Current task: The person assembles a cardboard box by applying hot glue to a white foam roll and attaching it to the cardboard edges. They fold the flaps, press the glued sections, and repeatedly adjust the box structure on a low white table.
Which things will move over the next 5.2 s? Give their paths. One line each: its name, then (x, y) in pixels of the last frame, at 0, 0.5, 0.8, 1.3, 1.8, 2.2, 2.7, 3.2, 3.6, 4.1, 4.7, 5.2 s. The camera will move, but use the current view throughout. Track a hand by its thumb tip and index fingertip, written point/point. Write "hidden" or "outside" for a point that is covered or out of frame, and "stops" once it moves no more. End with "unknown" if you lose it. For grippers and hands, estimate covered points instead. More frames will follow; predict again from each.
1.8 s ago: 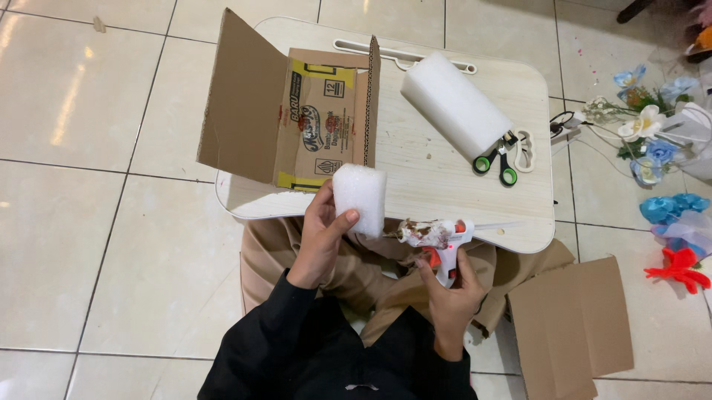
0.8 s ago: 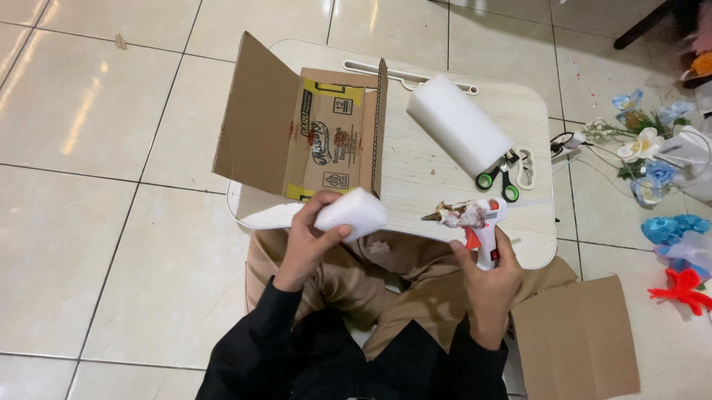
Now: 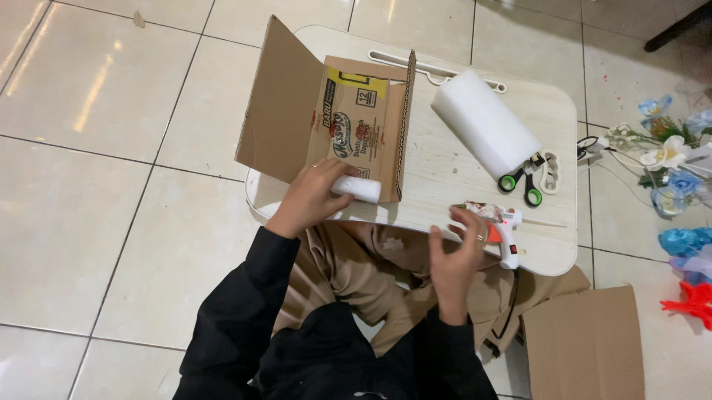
right hand: (433, 229)/(451, 211) (389, 204)/(407, 168) (393, 188)/(406, 173) (396, 187)/(406, 174) (393, 186)/(404, 172) (389, 184)/(404, 170) (370, 214)/(383, 203) (369, 208)/(384, 181) (388, 212)/(422, 193) (384, 197)/(402, 165) (394, 165)/(399, 157) (385, 162)/(392, 152)

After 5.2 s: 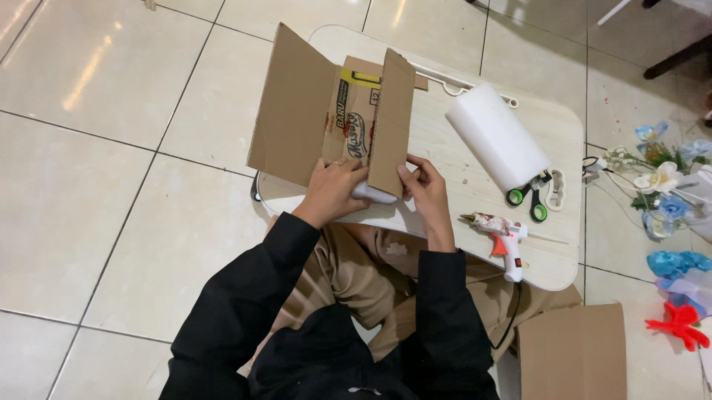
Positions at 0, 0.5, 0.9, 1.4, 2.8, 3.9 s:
right hand: (399, 167)/(405, 157) (396, 162)/(406, 139) (391, 169)/(408, 141) (387, 171)/(408, 140) (414, 162)/(407, 140) (398, 167)/(408, 138)

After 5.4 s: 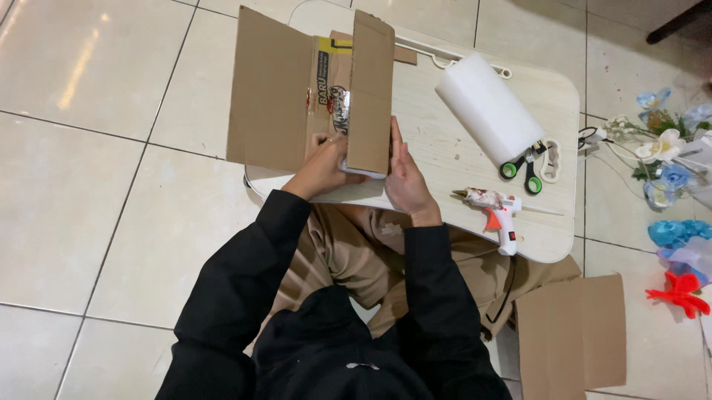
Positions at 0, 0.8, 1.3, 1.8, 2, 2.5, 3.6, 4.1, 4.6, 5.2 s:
white hot glue gun: (498, 206) (498, 206) (498, 206) (498, 206) (498, 206) (498, 206) (498, 206) (493, 206) (437, 206) (433, 203)
left hand: (367, 180)/(362, 160) (366, 181)/(359, 162) (368, 183)/(359, 164) (368, 182)/(359, 163) (367, 182)/(360, 164) (358, 180)/(354, 145) (359, 182)/(361, 156) (359, 182)/(362, 157) (356, 181)/(359, 158) (357, 179)/(356, 157)
right hand: (404, 141)/(391, 115) (398, 141)/(391, 115) (415, 143)/(394, 120) (425, 146)/(392, 121) (423, 145)/(394, 121) (423, 147)/(401, 121) (429, 187)/(430, 162) (475, 228)/(508, 220) (410, 224)/(442, 220) (413, 220)/(437, 219)

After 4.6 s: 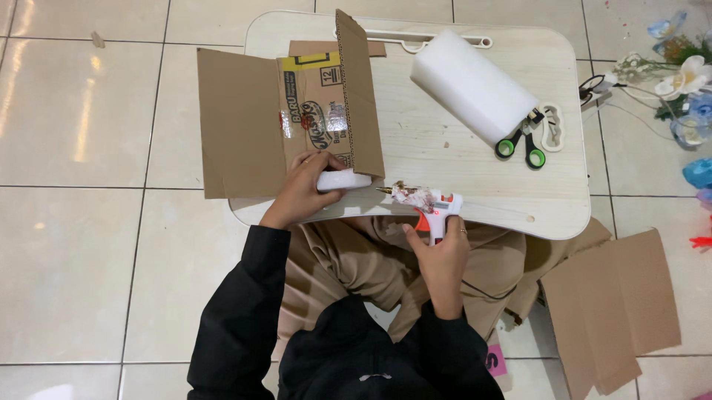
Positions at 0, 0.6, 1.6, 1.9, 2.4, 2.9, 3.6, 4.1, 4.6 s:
white hot glue gun: (432, 203) (424, 205) (371, 193) (387, 197) (407, 200) (409, 204) (394, 204) (406, 208) (504, 196)
right hand: (407, 228)/(441, 217) (406, 226)/(432, 220) (377, 206)/(383, 196) (393, 215)/(404, 195) (403, 210)/(423, 195) (408, 215)/(422, 203) (399, 221)/(410, 205) (404, 221)/(418, 209) (471, 218)/(501, 220)

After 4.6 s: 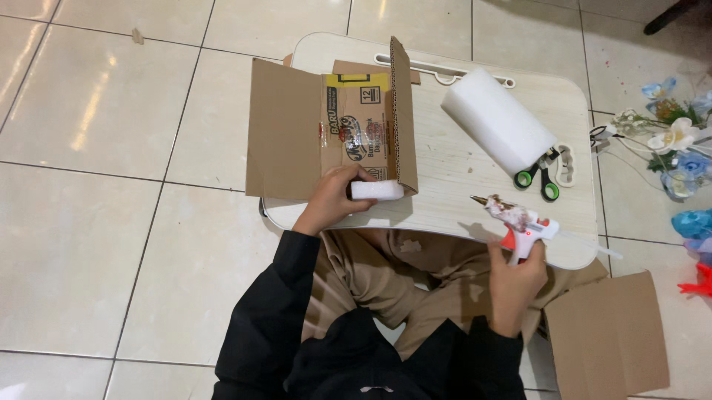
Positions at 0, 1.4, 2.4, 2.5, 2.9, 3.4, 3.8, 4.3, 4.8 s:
right hand: (491, 240)/(520, 244) (419, 177)/(406, 162) (369, 182)/(390, 115) (368, 181)/(391, 113) (373, 182)/(392, 117) (382, 181)/(402, 121) (388, 183)/(385, 144) (383, 196)/(381, 155) (389, 196)/(380, 164)

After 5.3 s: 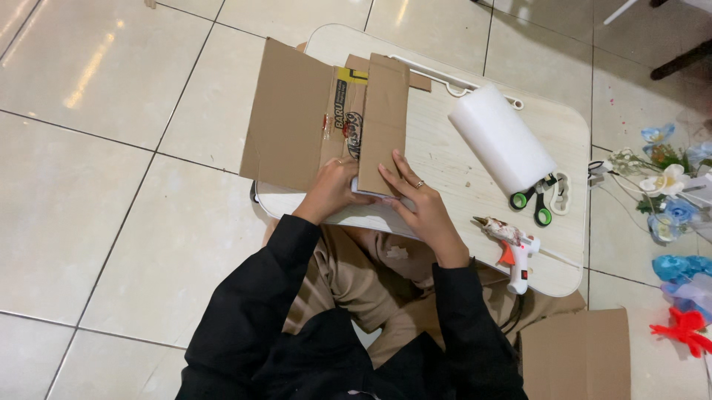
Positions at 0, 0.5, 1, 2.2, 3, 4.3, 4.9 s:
left hand: (376, 203)/(365, 183) (372, 205)/(368, 182) (373, 204)/(363, 182) (355, 204)/(359, 171) (362, 194)/(356, 179) (360, 200)/(359, 172) (370, 200)/(362, 189)
right hand: (384, 200)/(377, 167) (394, 203)/(379, 166) (406, 211)/(383, 166) (395, 205)/(383, 162) (389, 206)/(378, 164) (379, 209)/(376, 164) (380, 176)/(378, 168)

